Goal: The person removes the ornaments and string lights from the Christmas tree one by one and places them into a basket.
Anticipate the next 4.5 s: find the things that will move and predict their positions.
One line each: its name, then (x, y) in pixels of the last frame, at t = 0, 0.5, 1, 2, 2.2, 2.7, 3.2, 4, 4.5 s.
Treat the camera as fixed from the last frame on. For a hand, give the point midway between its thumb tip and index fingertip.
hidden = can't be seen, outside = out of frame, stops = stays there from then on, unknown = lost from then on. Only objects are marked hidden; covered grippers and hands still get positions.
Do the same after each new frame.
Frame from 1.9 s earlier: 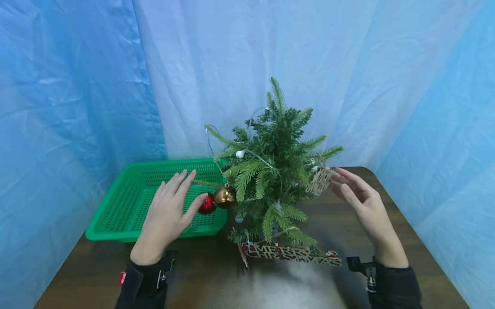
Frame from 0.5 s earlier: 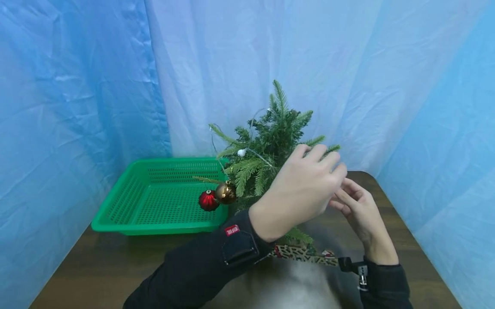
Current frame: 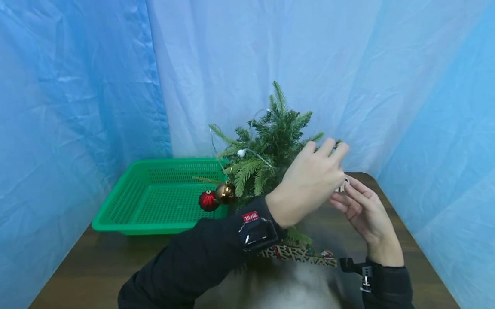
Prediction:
wooden Merry Christmas sign ornament: (341, 185) (343, 180) (345, 177) (346, 166) (345, 166) (350, 167) (354, 174) (354, 176) (356, 180)
left hand: (328, 175) (327, 163) (334, 155) (335, 146) (336, 145) (342, 143) (346, 155) (342, 148) (344, 161)
right hand: (338, 179) (348, 180) (358, 176) (359, 169) (359, 167) (366, 168) (376, 170) stops

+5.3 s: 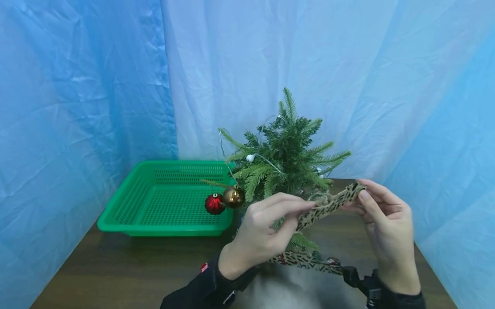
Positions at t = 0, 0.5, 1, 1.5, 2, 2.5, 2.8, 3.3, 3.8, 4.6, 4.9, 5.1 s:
wooden Merry Christmas sign ornament: (329, 206) (309, 202) (292, 204) (280, 199) (245, 188) (186, 165) (165, 153) (150, 147) (154, 169) (160, 178) (162, 182) (165, 187)
left hand: (302, 207) (290, 214) (273, 212) (258, 206) (222, 195) (162, 175) (150, 164) (147, 159) (154, 172) (163, 179) (165, 187) (167, 195)
right hand: (356, 187) (342, 193) (328, 202) (316, 208) (315, 213) (282, 232) (220, 247) (193, 240) (187, 238) stops

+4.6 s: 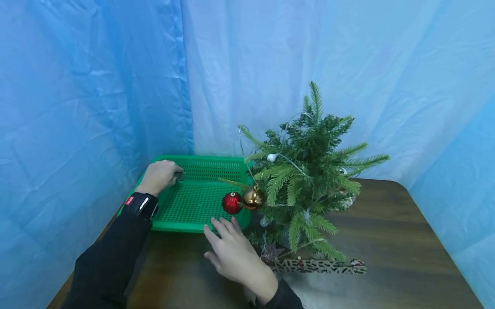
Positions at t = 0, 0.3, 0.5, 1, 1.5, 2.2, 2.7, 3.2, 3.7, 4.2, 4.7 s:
wooden Merry Christmas sign ornament: (178, 175) (179, 180) (182, 184) (186, 198) (182, 203) (180, 191) stops
left hand: (180, 175) (182, 182) (184, 191) (188, 202) (187, 202) (214, 168) (222, 176) (230, 179) (230, 184) (229, 185) (226, 181)

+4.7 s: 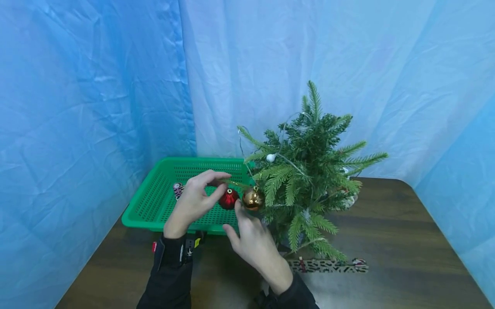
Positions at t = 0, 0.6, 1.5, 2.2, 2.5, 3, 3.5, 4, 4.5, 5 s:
red ribbed bauble: (228, 199) (227, 204) (226, 217) (226, 215) (225, 215) (225, 215) stops
left hand: (227, 182) (225, 187) (229, 191) (228, 188) (227, 187) (225, 188) (223, 187) (221, 186) (220, 187) (216, 187)
right hand: (228, 211) (226, 205) (222, 207) (222, 204) (221, 204) (220, 203) (217, 205) stops

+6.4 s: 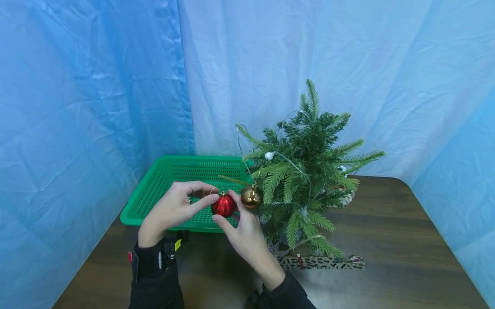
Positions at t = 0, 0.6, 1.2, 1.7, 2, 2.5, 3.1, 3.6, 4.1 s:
red ribbed bauble: (224, 206) (224, 207) (217, 198) (205, 184) (195, 174) (181, 180) (176, 177) (169, 200) (167, 205)
left hand: (216, 196) (218, 197) (212, 191) (199, 177) (189, 168) (179, 172) (175, 173) (169, 195) (159, 195)
right hand: (220, 201) (219, 202) (220, 203) (212, 220) (212, 227) (213, 229) stops

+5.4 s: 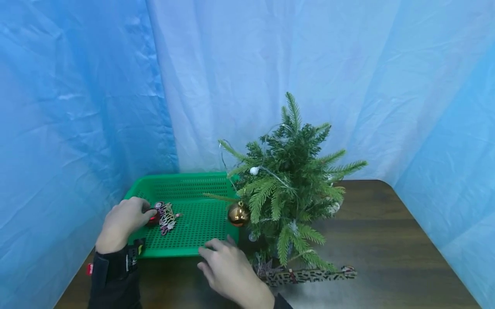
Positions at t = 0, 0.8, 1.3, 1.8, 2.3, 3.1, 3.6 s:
left hand: (155, 215) (186, 191) (222, 191) (235, 196) (236, 200) (242, 196) (241, 197)
right hand: (197, 256) (204, 248) (238, 232) (244, 223) (242, 218) stops

